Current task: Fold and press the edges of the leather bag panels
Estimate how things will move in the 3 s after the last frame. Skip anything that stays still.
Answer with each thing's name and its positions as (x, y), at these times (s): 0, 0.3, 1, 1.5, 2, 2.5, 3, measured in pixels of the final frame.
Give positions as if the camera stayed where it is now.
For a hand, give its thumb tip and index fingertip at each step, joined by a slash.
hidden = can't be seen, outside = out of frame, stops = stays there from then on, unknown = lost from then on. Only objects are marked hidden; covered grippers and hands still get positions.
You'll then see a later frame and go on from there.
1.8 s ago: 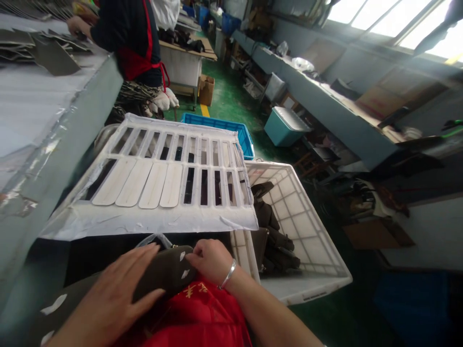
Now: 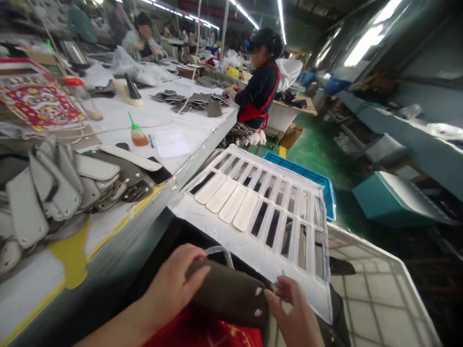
dark gray leather bag body: (228, 292) (209, 282) (197, 280) (205, 275) (197, 283) (213, 292) (214, 288)
left hand: (207, 269)/(209, 260) (164, 264)/(158, 277) (168, 265)/(155, 271) (170, 260)/(172, 256) (171, 264)/(179, 253) (199, 311)/(210, 259) (201, 312)/(208, 263)
right hand: (264, 291)/(273, 282) (168, 305)/(187, 250) (163, 296)/(180, 250) (166, 292)/(181, 248) (208, 274)/(217, 247) (237, 285)/(241, 266) (237, 289)/(237, 269)

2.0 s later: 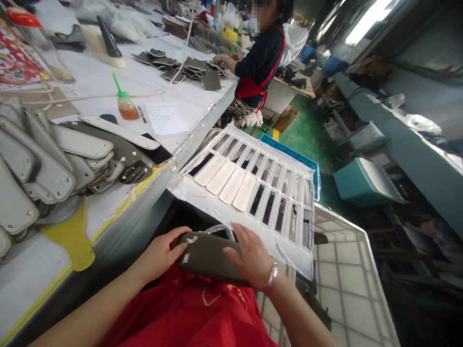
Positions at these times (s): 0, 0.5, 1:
dark gray leather bag body: (213, 258) (228, 265) (227, 262)
left hand: (187, 243)/(191, 233) (217, 281)/(222, 237) (217, 282)/(219, 241)
right hand: (225, 250)/(229, 226) (249, 258)/(251, 242) (248, 261)/(247, 245)

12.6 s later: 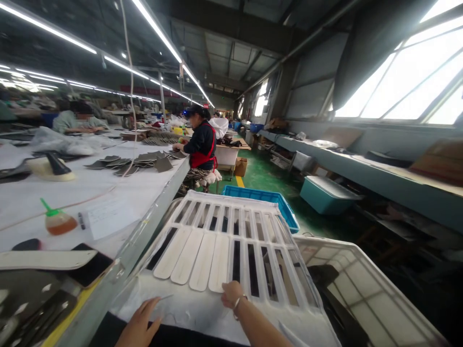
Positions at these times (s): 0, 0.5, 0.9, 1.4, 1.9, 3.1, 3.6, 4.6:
white oblong insert panel: hidden (218, 259) (222, 239) (211, 299) outside outside outside outside
left hand: (159, 317)/(161, 303) (183, 310)/(203, 300) unknown

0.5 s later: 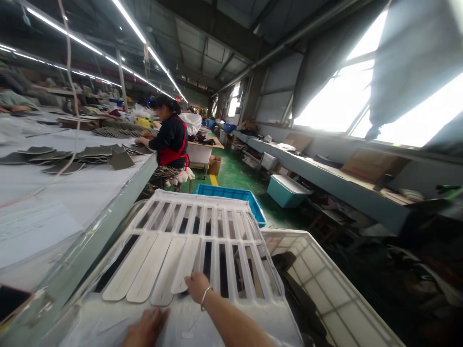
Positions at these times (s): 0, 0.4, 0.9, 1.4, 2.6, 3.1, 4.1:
white oblong insert panel: (186, 264) (190, 242) (159, 333) hidden outside outside outside
right hand: (182, 272)/(182, 269) (207, 256)/(206, 264) outside unknown

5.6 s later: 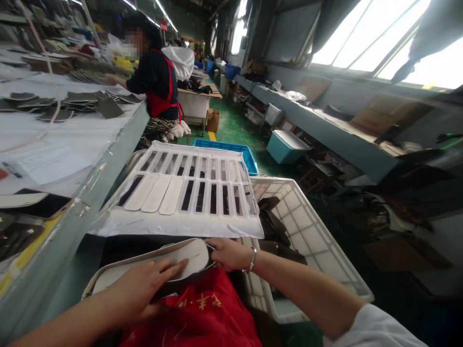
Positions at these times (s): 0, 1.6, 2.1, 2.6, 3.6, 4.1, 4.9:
dark gray leather bag body: (152, 275) (162, 264) (165, 270) (161, 274) (152, 281) stops
white oblong insert panel: (152, 269) (161, 258) (154, 264) (153, 265) (151, 268) stops
left hand: (164, 300)/(187, 262) (168, 278)/(182, 258) (172, 275)/(168, 276) unknown

